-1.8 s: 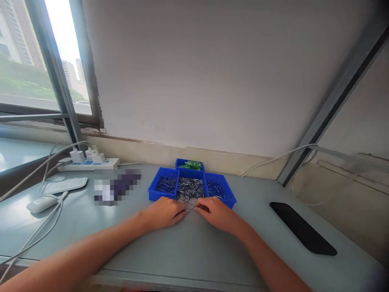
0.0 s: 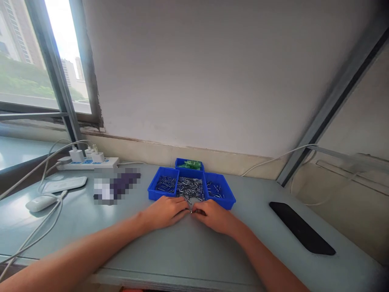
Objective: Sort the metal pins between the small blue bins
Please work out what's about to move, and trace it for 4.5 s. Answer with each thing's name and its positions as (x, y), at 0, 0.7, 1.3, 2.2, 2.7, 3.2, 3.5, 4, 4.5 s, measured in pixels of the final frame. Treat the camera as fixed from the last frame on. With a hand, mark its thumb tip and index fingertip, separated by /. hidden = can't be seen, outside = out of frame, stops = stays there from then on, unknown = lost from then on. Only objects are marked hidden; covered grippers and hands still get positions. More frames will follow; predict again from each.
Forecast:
right hand: (194, 214)/(194, 219) (194, 206)/(193, 211) (194, 210)/(195, 219) (195, 205)/(195, 213) (195, 208)/(197, 216) (194, 208)/(199, 218) (191, 215)/(189, 222) (195, 205)/(197, 215) (197, 208)/(198, 218)

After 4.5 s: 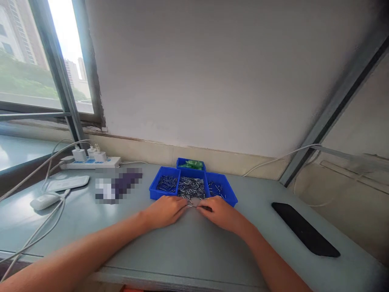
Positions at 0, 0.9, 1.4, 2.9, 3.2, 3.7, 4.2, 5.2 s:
right hand: (198, 208)/(199, 218) (197, 203)/(200, 214) (196, 209)/(199, 217) (194, 210)/(192, 212) (191, 212)/(188, 210) (198, 209)/(194, 211) (197, 211)/(192, 214) (193, 208)/(194, 215)

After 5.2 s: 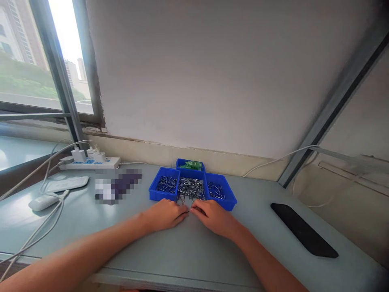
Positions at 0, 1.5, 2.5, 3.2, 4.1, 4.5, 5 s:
small metal pins: (188, 212) (185, 212) (189, 205) (188, 208) (186, 209) (186, 206) (187, 204)
left hand: (186, 215)/(181, 215) (182, 215)/(185, 213) (187, 208)/(183, 211) (190, 211)/(191, 211) (185, 211)/(183, 213) (186, 207)/(180, 210) (185, 206)/(181, 209)

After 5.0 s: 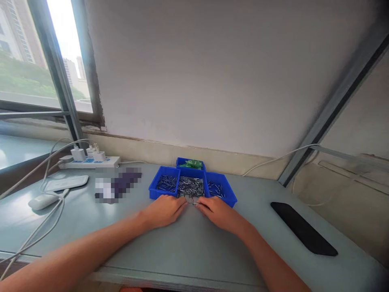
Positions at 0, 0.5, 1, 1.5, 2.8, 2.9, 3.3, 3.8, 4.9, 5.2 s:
small metal pins: (195, 204) (198, 203) hidden hidden (192, 211) (191, 211) (193, 204) (192, 209) stops
small metal pins: (187, 203) (185, 203) hidden hidden (187, 211) (187, 212) (187, 208) (189, 209) stops
left hand: (185, 205)/(180, 208) (186, 204)/(181, 207) (183, 208)/(181, 204) (182, 212)/(185, 208) (186, 214)/(186, 213) (187, 214)/(187, 213) (185, 210)/(182, 213) (189, 211)/(187, 212) (189, 212)/(191, 211) (186, 214)/(187, 213)
right hand: (197, 205)/(199, 215) (206, 204)/(197, 207) (203, 198)/(195, 193) (198, 212)/(189, 206) (194, 213)/(194, 217) (193, 213)/(194, 218) (195, 204)/(196, 210) (194, 212)/(192, 218) (195, 211)/(196, 221) (195, 213)/(193, 216)

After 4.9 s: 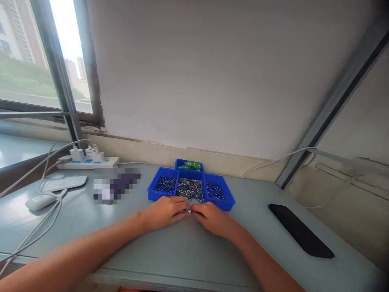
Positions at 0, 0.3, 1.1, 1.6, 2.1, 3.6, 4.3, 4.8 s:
left hand: (188, 214)/(189, 213) (184, 215)/(186, 215) (187, 213)/(186, 215) (184, 211)/(181, 213) (183, 210)/(179, 212) (185, 211)/(184, 210) (185, 213)/(180, 214) (186, 208)/(183, 210)
right hand: (193, 213)/(194, 223) (193, 215)/(191, 217) (196, 215)/(196, 220) (195, 204)/(200, 217) (196, 206)/(197, 213) (193, 212)/(193, 219) (194, 205)/(193, 212) (192, 212)/(194, 221)

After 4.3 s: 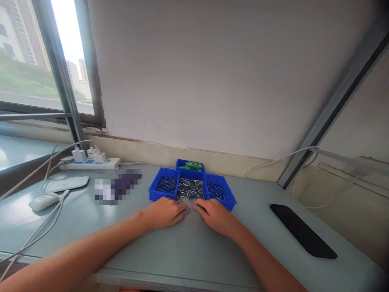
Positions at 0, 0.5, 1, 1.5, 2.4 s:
left hand: (186, 213)/(181, 215) (188, 209)/(184, 211) (188, 211)/(188, 210) (188, 214)/(186, 217) (189, 211)/(186, 213)
right hand: (195, 205)/(194, 213) (194, 212)/(196, 221) (195, 213)/(193, 220) (196, 206)/(195, 214) (195, 211)/(193, 219)

